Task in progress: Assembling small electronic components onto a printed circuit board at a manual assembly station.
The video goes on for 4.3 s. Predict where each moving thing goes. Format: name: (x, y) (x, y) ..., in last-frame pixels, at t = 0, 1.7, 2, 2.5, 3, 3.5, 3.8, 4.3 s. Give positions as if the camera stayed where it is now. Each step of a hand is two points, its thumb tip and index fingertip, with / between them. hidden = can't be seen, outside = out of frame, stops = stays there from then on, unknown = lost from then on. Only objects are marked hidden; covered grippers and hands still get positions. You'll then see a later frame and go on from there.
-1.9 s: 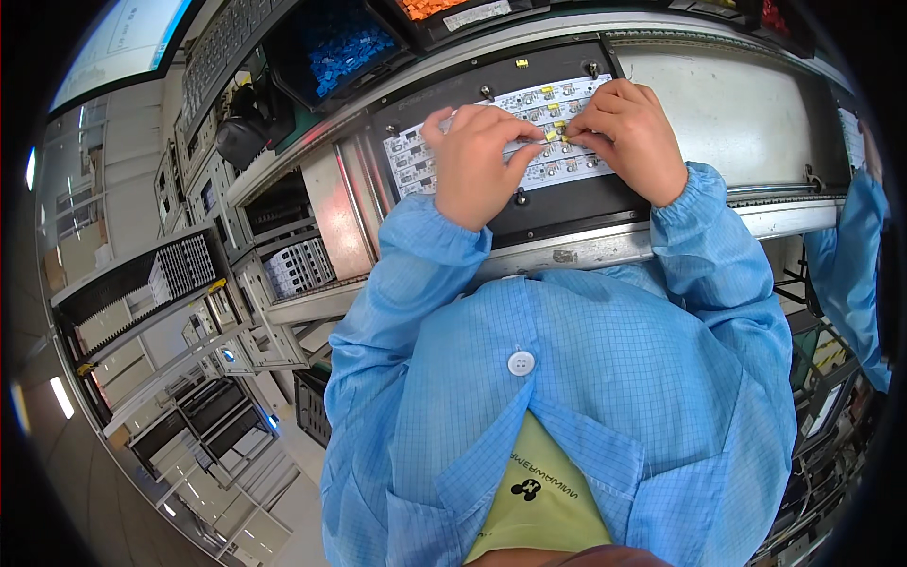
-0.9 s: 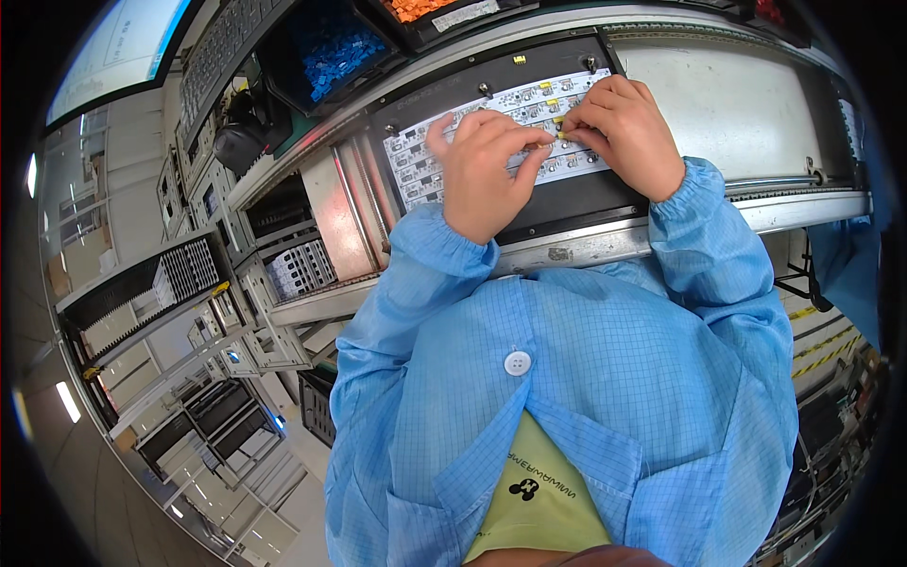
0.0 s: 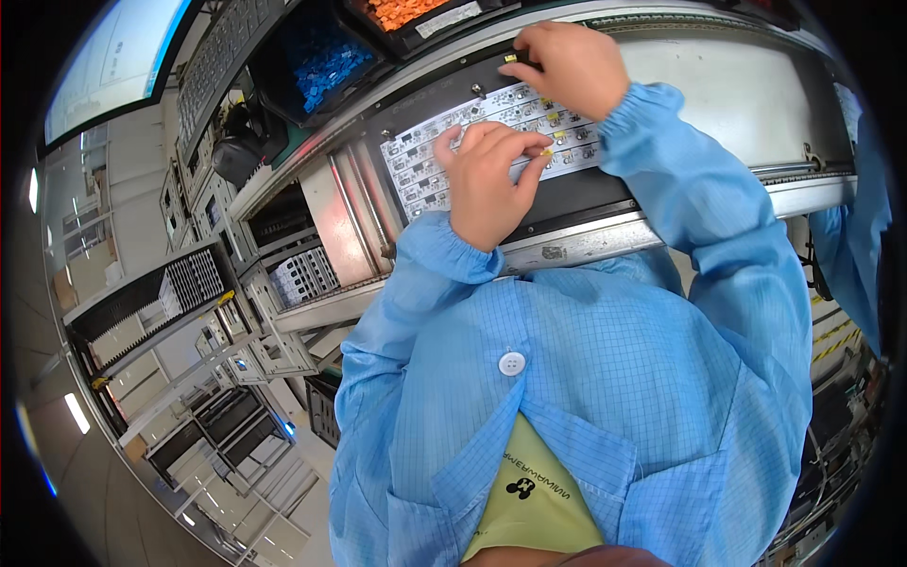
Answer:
small yellow component: (547, 153) hidden hidden hidden hidden (579, 138) stops
bunch of small red components: hidden hidden hidden hidden hidden (615, 148) (581, 178) (596, 194)
bunch of small black components: hidden hidden hidden hidden hidden (516, 50) (532, 59) hidden
left hand: (544, 161)/(544, 155) outside outside outside outside (525, 58)/(528, 41) (531, 68)/(528, 56) (518, 70)/(516, 65)

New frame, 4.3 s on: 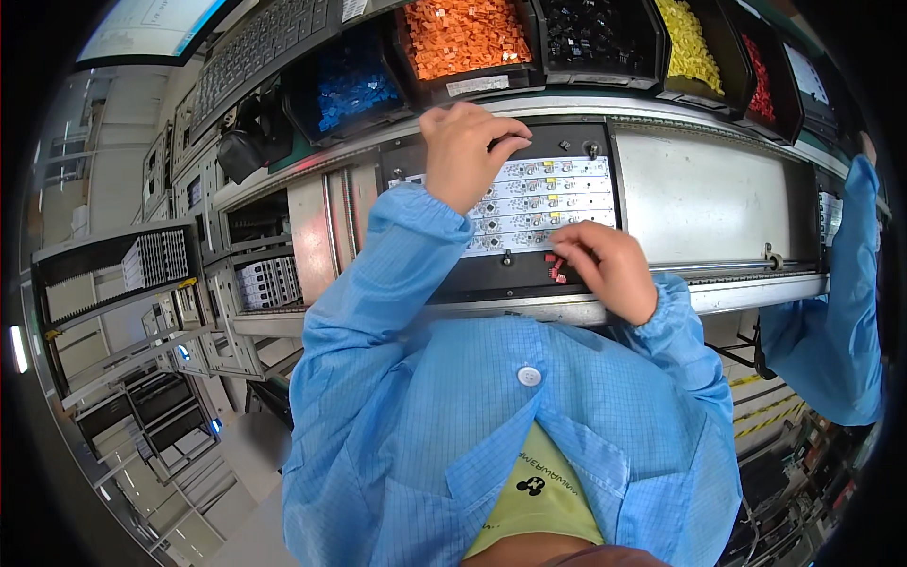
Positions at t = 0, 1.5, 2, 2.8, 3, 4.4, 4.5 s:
small black component: hidden (546, 149) (547, 159) (561, 161) hidden (546, 168) (546, 168)
left hand: (523, 146)/(522, 141) (533, 153)/(532, 144) (530, 162)/(533, 155) (527, 170)/(538, 172) (563, 146)/(575, 147) (513, 180)/(516, 181) (513, 180)/(516, 181)
right hand: (563, 248)/(559, 239) (580, 162)/(579, 151) (584, 164)/(583, 154) (597, 276)/(600, 260) (598, 272)/(603, 259) (620, 180)/(602, 173) (620, 180)/(602, 173)

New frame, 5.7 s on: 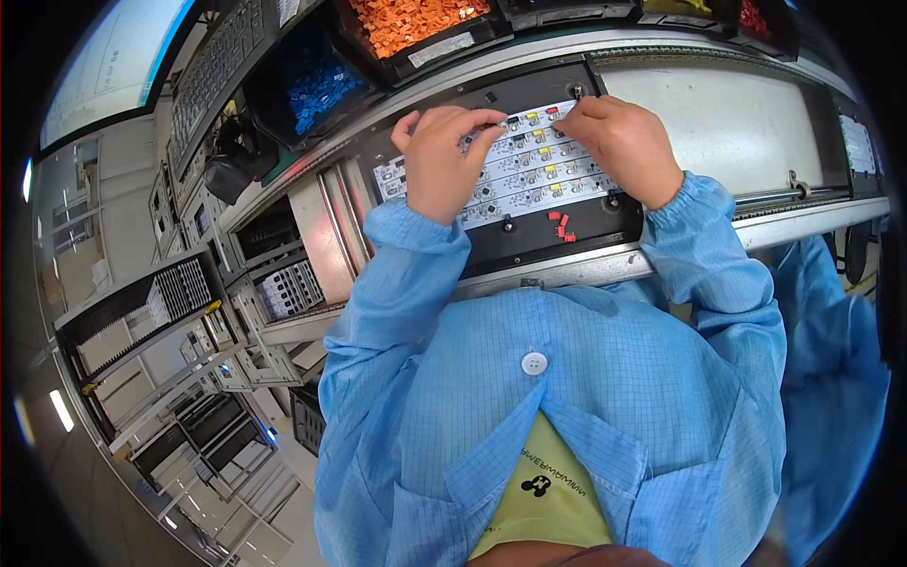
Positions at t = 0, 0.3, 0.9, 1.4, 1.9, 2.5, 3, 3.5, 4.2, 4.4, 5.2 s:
small black component: (505, 125) (515, 144) (534, 134) stops
left hand: (497, 132)/(500, 128) (500, 147)/(500, 141) (521, 158)/(523, 155) (523, 157)/(528, 153) (518, 163)/(537, 154) (529, 153)/(533, 150) (531, 160)/(540, 152) outside (457, 303)/(446, 295) (567, 221)/(571, 210) (546, 190)/(547, 184)
right hand: (574, 139)/(571, 127) (574, 221)/(571, 209) (600, 157)/(592, 146) (596, 153)/(594, 141) (595, 141)/(585, 127) (592, 141)/(588, 127) (596, 141)/(586, 126) (600, 142)/(602, 134) (607, 185)/(606, 173) (598, 238)/(604, 221) (608, 189)/(605, 180)

